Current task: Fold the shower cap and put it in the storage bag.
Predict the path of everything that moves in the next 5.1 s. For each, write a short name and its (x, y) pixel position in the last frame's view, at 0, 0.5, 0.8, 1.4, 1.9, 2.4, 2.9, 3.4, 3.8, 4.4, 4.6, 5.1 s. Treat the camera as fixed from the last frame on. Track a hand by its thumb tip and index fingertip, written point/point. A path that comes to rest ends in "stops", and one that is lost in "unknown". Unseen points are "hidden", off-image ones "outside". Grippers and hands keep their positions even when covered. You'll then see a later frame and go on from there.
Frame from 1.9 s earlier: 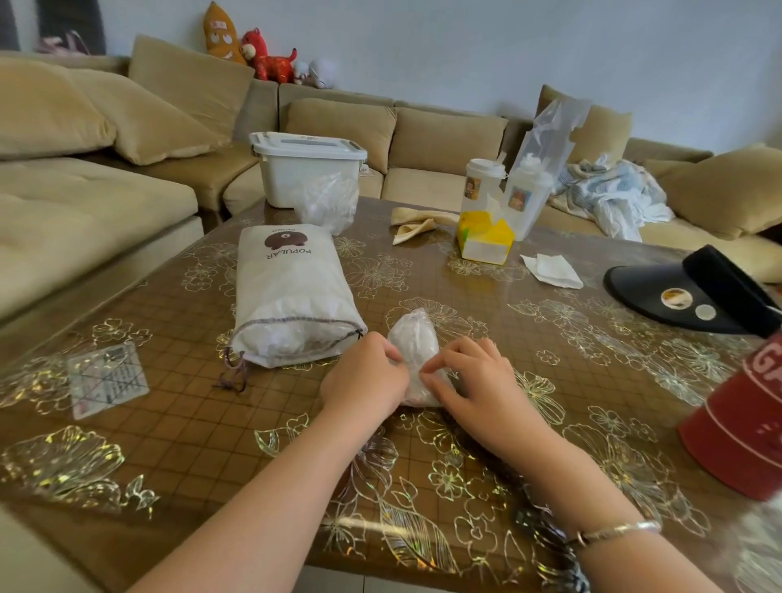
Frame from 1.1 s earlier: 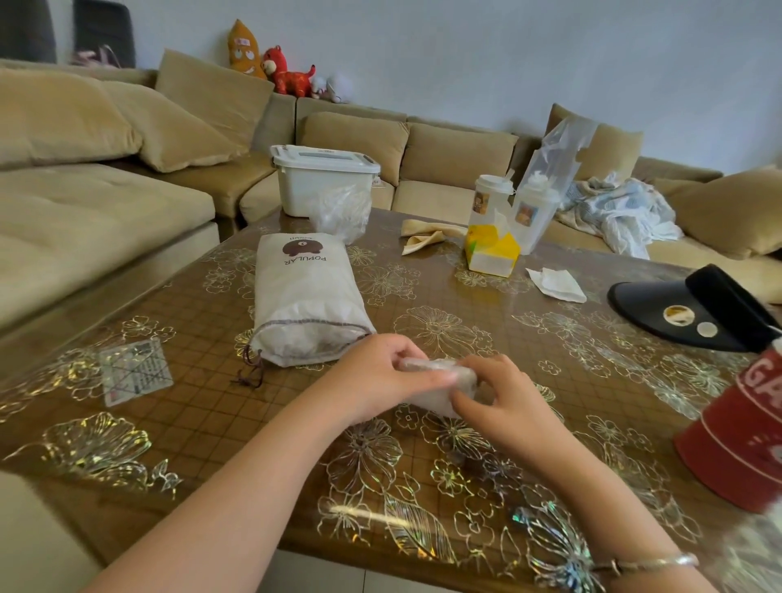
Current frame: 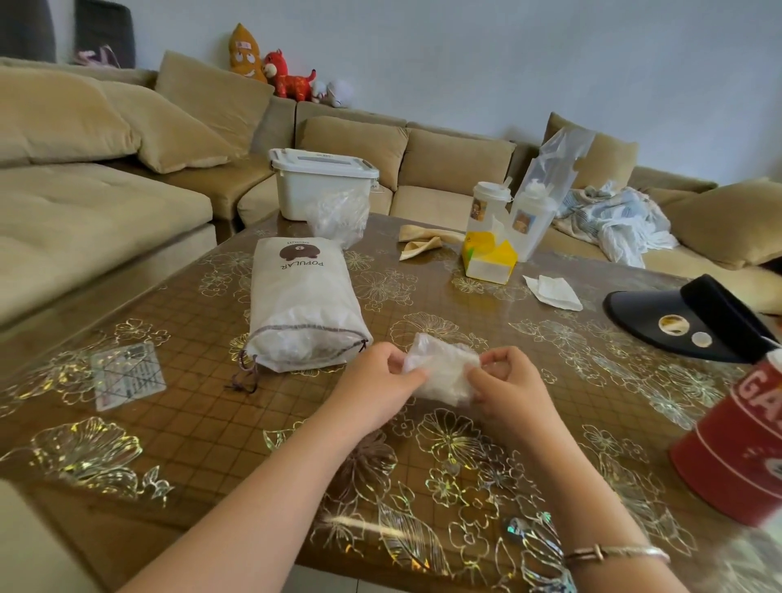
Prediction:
clear plastic shower cap: (441, 370) (340, 374) (284, 349) hidden hidden hidden hidden hidden hidden hidden hidden hidden
clear plastic shower cap: (338, 218) (338, 218) (338, 218) (338, 218) (338, 218) (338, 218) (338, 218) (332, 212) (369, 249) (431, 375) (461, 362) (460, 409)
left hand: (427, 366)/(416, 365) (292, 325)/(267, 310) (260, 326)/(251, 324) (252, 324)/(231, 335) (251, 335)/(237, 344) (262, 295)/(262, 280) (237, 250)/(246, 251) (252, 242)/(250, 236) (337, 233)/(314, 208) (400, 316)/(402, 321) (391, 308)/(396, 324) (394, 352)/(377, 351)
right hand: (465, 373)/(473, 361) (383, 376)/(369, 369) (305, 349)/(295, 338) (266, 354)/(245, 344) (295, 374)/(248, 340) (372, 321)/(335, 298) (332, 224)/(328, 226) (353, 218)/(348, 206) (438, 250)/(412, 225) (460, 375)/(448, 382) (521, 352)/(504, 358) (530, 389)/(538, 391)

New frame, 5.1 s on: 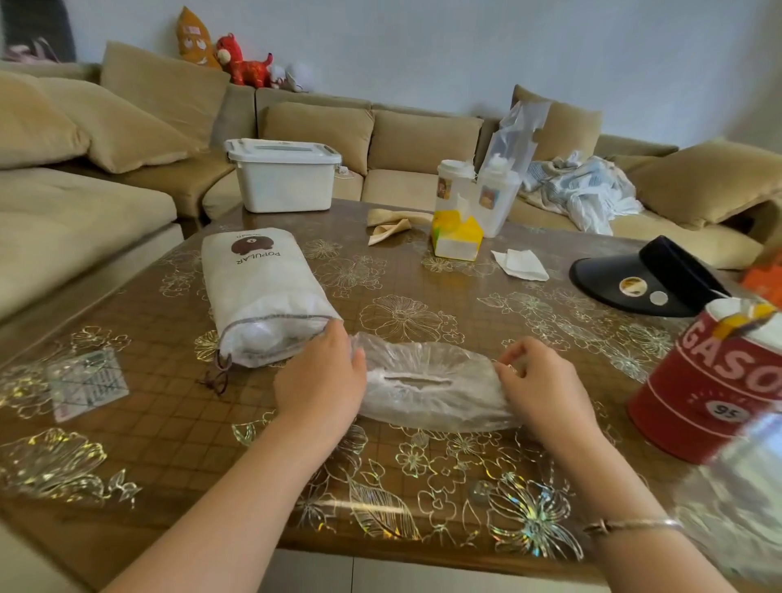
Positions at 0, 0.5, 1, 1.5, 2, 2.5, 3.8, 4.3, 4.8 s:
clear plastic shower cap: (430, 385) (427, 384) (427, 375) (420, 379) (443, 360) (412, 381) (399, 347) (391, 348) (397, 345)
left hand: (359, 336)/(344, 336) (414, 420)/(397, 382) (373, 349)/(379, 382) (362, 346)/(350, 339) (413, 318)/(405, 304) (412, 359)/(416, 335) (417, 354)/(391, 351) (373, 350)/(377, 344) (358, 323)/(358, 349)
right hand: (495, 360)/(503, 360) (458, 439)/(444, 387) (484, 361)/(485, 397) (467, 355)/(485, 354) (482, 336)/(487, 345) (474, 327)/(475, 322) (411, 355)/(429, 333) (404, 358)/(397, 354) (414, 361)/(423, 375)

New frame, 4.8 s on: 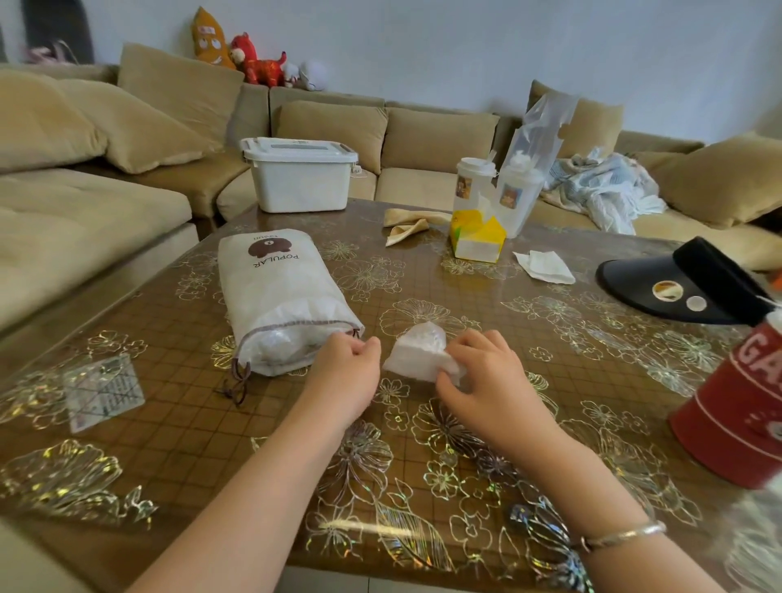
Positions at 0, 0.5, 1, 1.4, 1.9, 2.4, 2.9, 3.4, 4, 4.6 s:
clear plastic shower cap: (422, 353) (415, 354) (386, 400) (330, 360) (277, 340) hidden hidden hidden hidden hidden
white drawstring storage bag with bear print: (283, 300) (283, 300) (283, 300) (279, 296) (282, 288) (281, 285) (282, 293) (285, 288) (283, 288) (312, 252)
left hand: (381, 330)/(382, 359) (416, 366)/(420, 361) (386, 384)/(373, 393) (267, 338)/(224, 324) (244, 321)/(235, 333) (228, 333)/(211, 348) (269, 329)/(232, 334) (273, 314)/(247, 345) (259, 317)/(253, 351) (252, 209)/(234, 212)
right hand: (439, 371)/(449, 385) (423, 372)/(426, 346) (388, 401)/(390, 326) (361, 355)/(337, 354) (276, 357)/(257, 336) (268, 342)/(280, 356) (336, 362)/(281, 327) (316, 331)/(294, 322) (298, 317)/(335, 304) (300, 207)/(358, 213)

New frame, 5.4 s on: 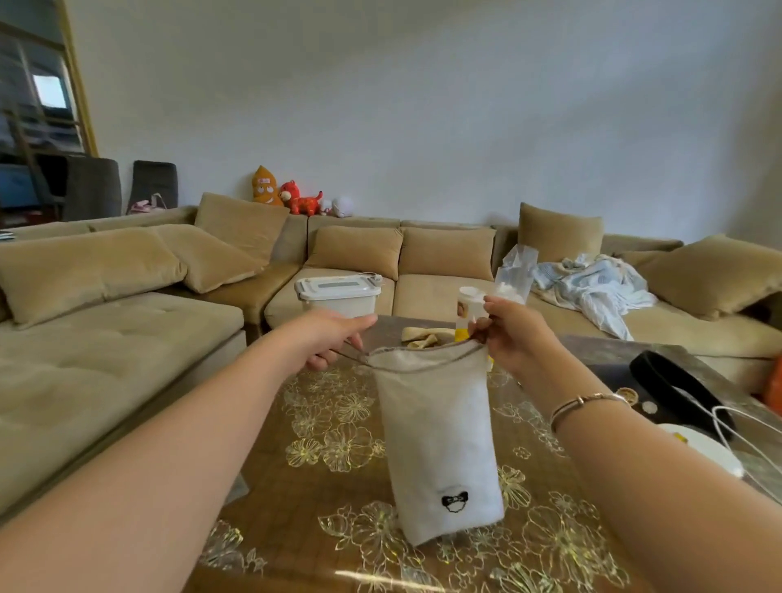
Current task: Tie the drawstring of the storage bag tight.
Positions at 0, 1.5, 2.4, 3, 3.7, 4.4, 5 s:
white drawstring storage bag with bear print: (437, 440) (425, 436) (411, 437) (411, 434) (418, 437) (415, 433) (417, 457)
left hand: (375, 316)/(361, 346) (380, 331)/(358, 358) (368, 339)/(358, 338) (408, 388)/(398, 389) (421, 391)/(401, 399) (403, 343)/(391, 337) (429, 355)/(427, 356)
right hand: (483, 309)/(480, 299) (471, 337)/(473, 351) (466, 346)/(479, 364) (461, 316)/(454, 340) (447, 323)/(446, 339) (427, 325)/(413, 342) (433, 321)/(420, 335)

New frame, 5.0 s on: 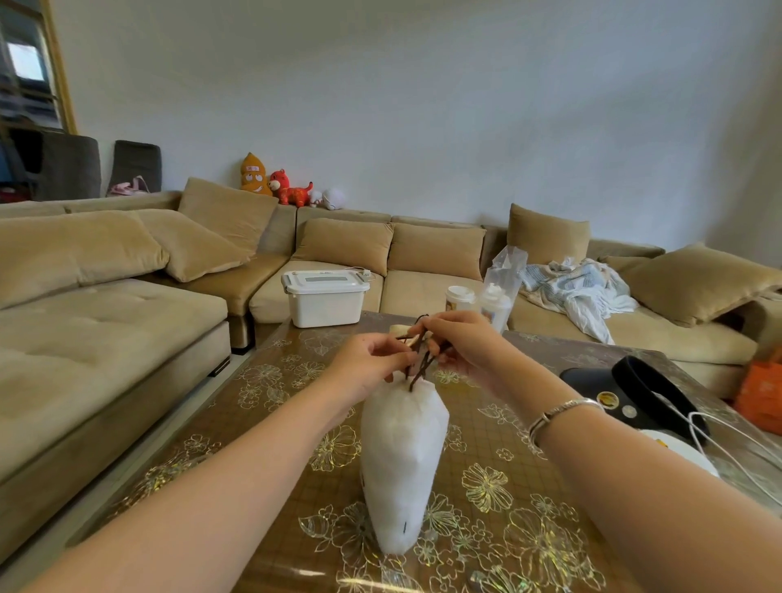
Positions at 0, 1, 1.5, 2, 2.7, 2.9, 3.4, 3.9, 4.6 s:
white drawstring storage bag with bear print: (402, 459) (409, 452) (408, 455) (399, 464) (402, 458) (404, 455) (410, 454) (406, 447) (376, 433)
left hand: (418, 355)/(415, 357) (424, 358)/(426, 364) (406, 359)/(412, 351) (409, 357)/(411, 355) (402, 340)/(409, 343) (382, 358)/(387, 362) (385, 355)/(396, 361) (410, 351)/(406, 373) (400, 360)/(411, 337)
right hand: (423, 321)/(409, 335) (440, 344)/(438, 340) (419, 361)/(409, 364) (411, 371)/(412, 369) (457, 337)/(458, 330) (458, 346)/(450, 347) (427, 353)/(448, 379) (439, 356)/(433, 360) (401, 361)/(401, 367)

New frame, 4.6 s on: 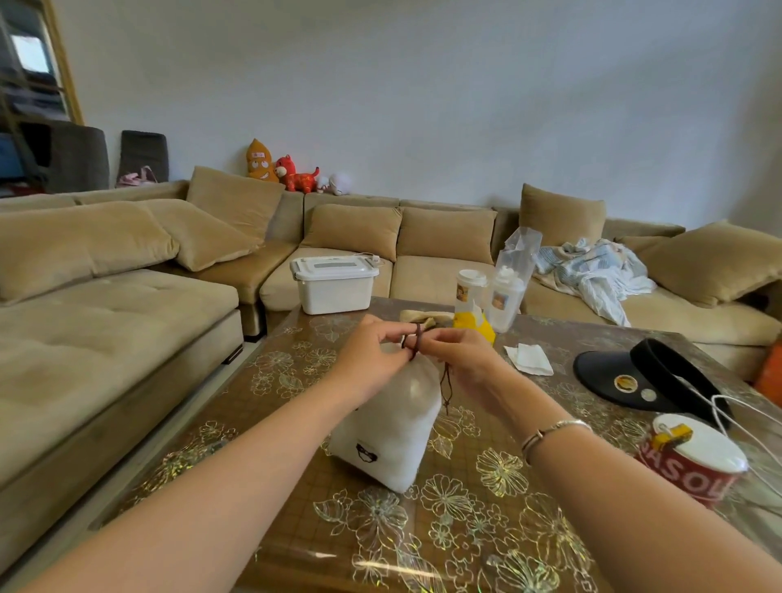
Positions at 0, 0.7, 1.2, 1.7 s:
white drawstring storage bag with bear print: (389, 419) (390, 421) (376, 410) (391, 350)
left hand: (412, 345)/(423, 321) (404, 345)/(403, 346) (351, 374)/(365, 320) (369, 342)/(364, 306)
right hand: (413, 346)/(413, 352) (416, 355)/(427, 358) (422, 399)/(435, 366) (408, 357)/(416, 321)

